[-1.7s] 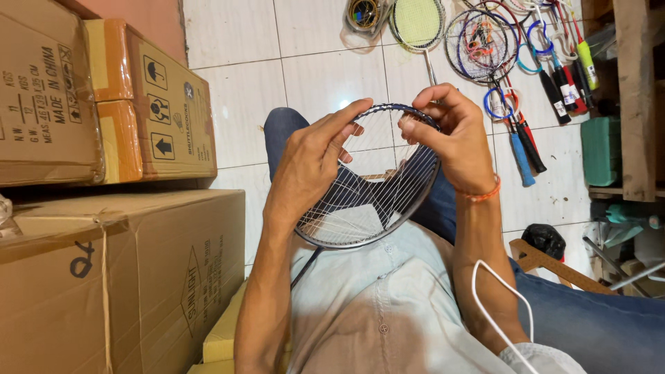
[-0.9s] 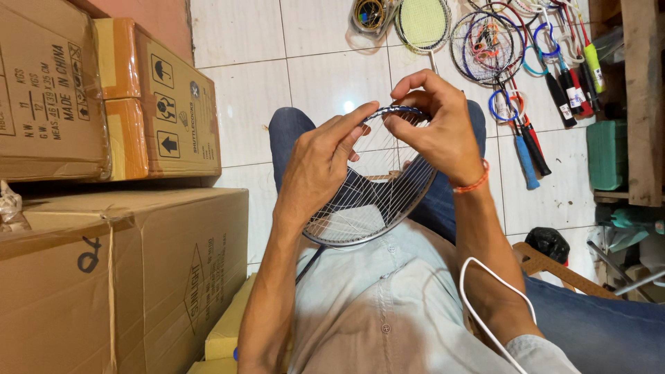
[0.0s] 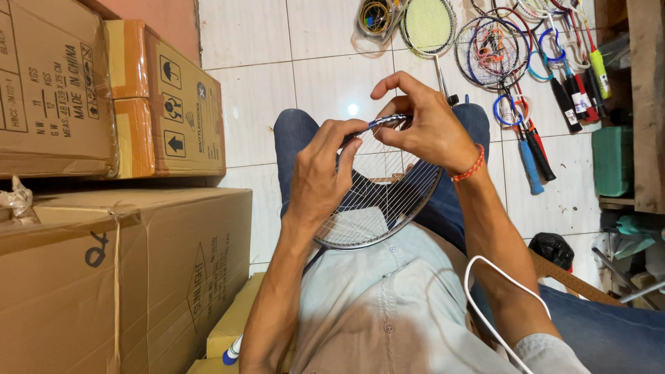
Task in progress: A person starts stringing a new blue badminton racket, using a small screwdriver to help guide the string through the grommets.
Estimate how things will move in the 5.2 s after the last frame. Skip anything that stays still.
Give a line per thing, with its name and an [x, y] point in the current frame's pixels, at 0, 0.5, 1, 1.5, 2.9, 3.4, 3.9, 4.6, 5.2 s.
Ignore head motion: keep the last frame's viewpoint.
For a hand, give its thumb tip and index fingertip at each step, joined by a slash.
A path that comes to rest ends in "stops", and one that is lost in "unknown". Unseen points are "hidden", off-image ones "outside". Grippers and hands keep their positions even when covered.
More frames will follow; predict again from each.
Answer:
blue badminton racket: [376, 187] [378, 188] [372, 190] [358, 186] [363, 185] [359, 184] [353, 184] [393, 181] [402, 182]
white racket string: [372, 129] [363, 139] [359, 143] [319, 152] [336, 186] [334, 182] [324, 186] [335, 171] [349, 167]
left hand: [358, 139]/[368, 125] [357, 141]/[361, 141] [351, 151]/[361, 144] [311, 161]/[316, 162] [300, 171]/[306, 174] [292, 176]/[299, 181] [290, 185]/[296, 185] [326, 171]/[328, 162] [336, 176]/[342, 160]
right hand: [380, 136]/[375, 98] [365, 146]/[349, 82] [365, 148]/[343, 97] [327, 164]/[327, 140] [595, 130]/[591, 119] [394, 106]/[376, 96] [352, 112]/[335, 96] [337, 172]/[347, 172] [357, 154]/[361, 150]

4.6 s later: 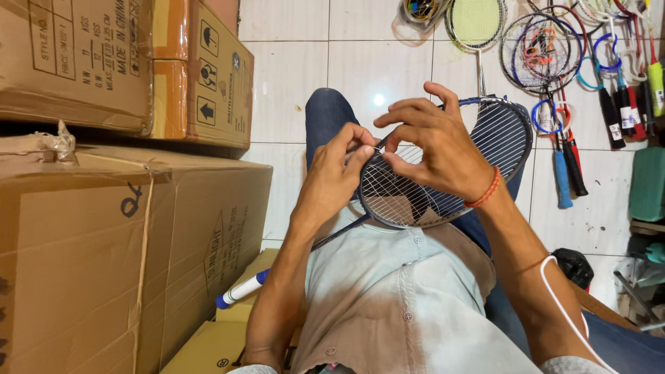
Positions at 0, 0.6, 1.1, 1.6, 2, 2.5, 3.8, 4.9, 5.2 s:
blue badminton racket: [439, 168] [445, 172] [444, 172] [443, 172] [445, 169] [543, 104] [258, 18] [295, 46] [277, 17]
white racket string: [379, 152] [394, 149] [380, 165] [378, 167] [352, 152] [608, 172] [211, 192] [231, 217] [238, 199]
left hand: [370, 151]/[373, 142] [377, 158]/[385, 142] [370, 161]/[374, 144] [368, 159]/[371, 146] [332, 142]/[341, 141] [446, 176]/[446, 233] [327, 124]/[345, 122] [337, 130]/[351, 136] [346, 122]/[362, 129]
right hand: [382, 152]/[392, 154] [408, 135]/[413, 132] [387, 163]/[394, 167] [388, 168]/[392, 171] [363, 165]/[372, 143] [575, 160]/[534, 147] [504, 87]/[499, 95] [495, 94]/[494, 94] [504, 102]/[503, 104]

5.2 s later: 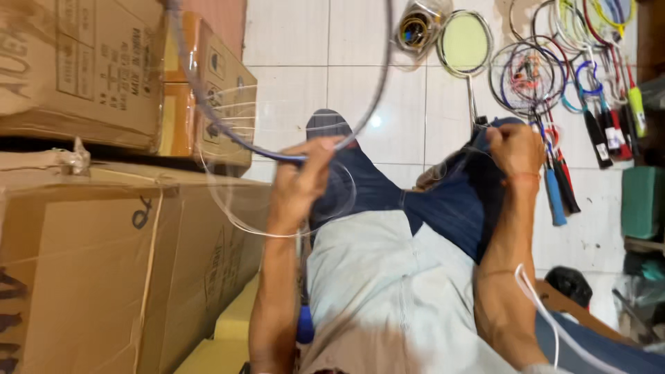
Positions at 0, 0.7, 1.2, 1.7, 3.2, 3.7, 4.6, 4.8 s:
blue badminton racket: [283, 62] [316, 67] [340, 76] [345, 80] [415, 82] [432, 82] [448, 69] [442, 71]
white racket string: [239, 223] [259, 227] [273, 237] [331, 326] [344, 149] [340, 159] [418, 117] [420, 120]
left hand: [342, 150]/[357, 156] [356, 158]/[368, 158] [363, 163]/[374, 162] [370, 166]/[373, 163] [255, 142]/[240, 115] [329, 158]/[324, 182] [359, 110]/[340, 82] [362, 116]/[345, 90]
right hand: [486, 132]/[486, 133] [471, 131]/[473, 140] [456, 139]/[457, 126] [451, 118]/[456, 121] [465, 118]/[451, 138] [480, 115]/[463, 135] [508, 115]/[484, 133] [500, 116]/[475, 135]

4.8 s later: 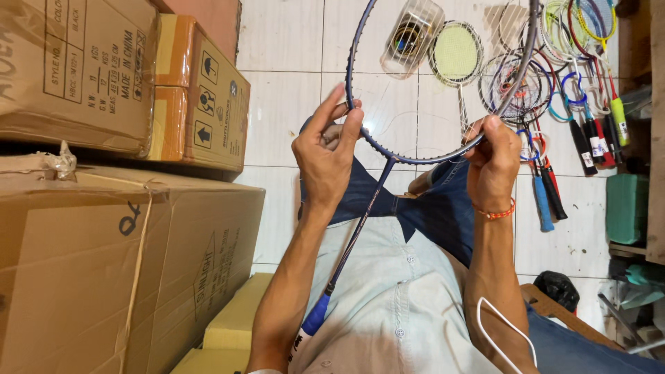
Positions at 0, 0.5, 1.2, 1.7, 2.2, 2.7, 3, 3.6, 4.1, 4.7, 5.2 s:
blue badminton racket: [439, 71] [419, 72] [368, 59] [338, 89] [333, 90] [337, 92] [339, 93] [351, 95] [360, 97] [359, 102] [382, 156]
white racket string: [416, 119] [398, 120] [385, 192] [434, 166] [437, 172] [438, 173] [439, 174] [423, 170] [419, 173] [422, 164] [465, 130]
left hand: [359, 114]/[341, 88] [357, 129]/[358, 116] [386, 163]/[391, 153] [365, 201]/[375, 191] [357, 208]/[363, 201] [359, 210]/[368, 201] [359, 210]/[368, 203] [369, 212]/[379, 202] [376, 213]/[386, 205] [371, 218]/[381, 210] [368, 245]/[377, 244]
right hand: [495, 117]/[469, 135] [478, 120]/[454, 138] [380, 184]/[394, 210] [440, 166]/[431, 166] [438, 167]/[437, 171] [438, 172]/[437, 175] [438, 172]/[437, 177] [434, 165]/[412, 171] [435, 171]/[423, 165] [421, 172]/[425, 144] [461, 131]/[479, 112]

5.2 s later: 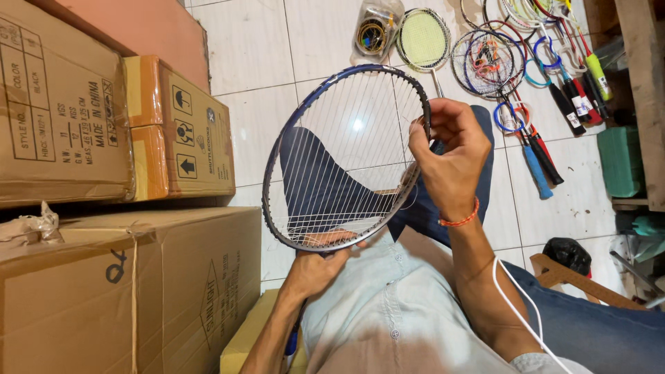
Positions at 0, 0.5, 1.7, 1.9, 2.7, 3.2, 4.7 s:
blue badminton racket: [345, 161] [355, 172] [371, 187] [377, 187] [371, 187] [367, 185] [373, 194]
white racket string: [418, 123] [424, 124] [425, 139] [426, 134] [401, 130] [382, 124] [364, 153]
left hand: [350, 251]/[359, 247] [356, 251]/[367, 249] [349, 131]/[370, 105] [352, 131]/[373, 108] [352, 132]/[370, 109] [350, 133]/[364, 116] [358, 153]/[361, 152]
right hand: [414, 124]/[428, 103] [421, 125]/[438, 105] [424, 140]/[435, 120] [429, 140]/[439, 119] [405, 131]/[419, 107] [384, 127]/[395, 101] [365, 163]/[354, 116]

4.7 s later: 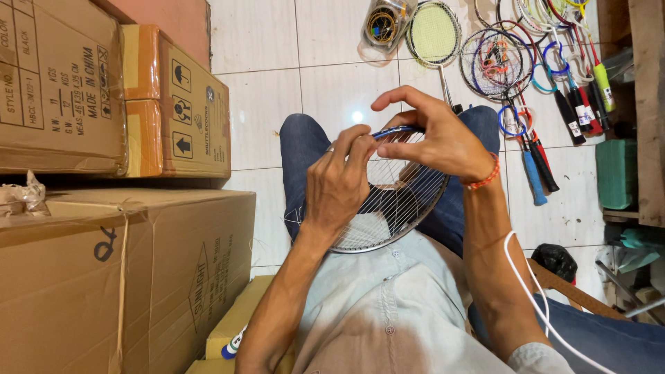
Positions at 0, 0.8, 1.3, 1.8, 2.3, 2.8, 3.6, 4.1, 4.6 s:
blue badminton racket: [382, 191] [371, 194] [370, 195] [356, 192] [356, 191] [357, 191] [357, 191] [355, 192] [364, 192]
white racket string: [376, 148] [365, 149] [368, 148] [300, 191] [300, 204] [299, 203] [299, 201] [283, 196] [300, 198]
left hand: [370, 147]/[374, 147] [353, 154]/[358, 152] [350, 158]/[363, 155] [289, 187]/[293, 185] [293, 197]/[295, 185] [291, 200]/[295, 185] [290, 201]/[292, 186] [275, 192]/[280, 187] [297, 204]/[296, 188]
right hand: [376, 158]/[369, 108] [366, 154]/[352, 108] [372, 156]/[347, 111] [303, 193]/[310, 189] [311, 205]/[316, 208] [309, 202]/[313, 204] [307, 197]/[313, 200] [284, 204]/[285, 186] [327, 198]/[288, 182]

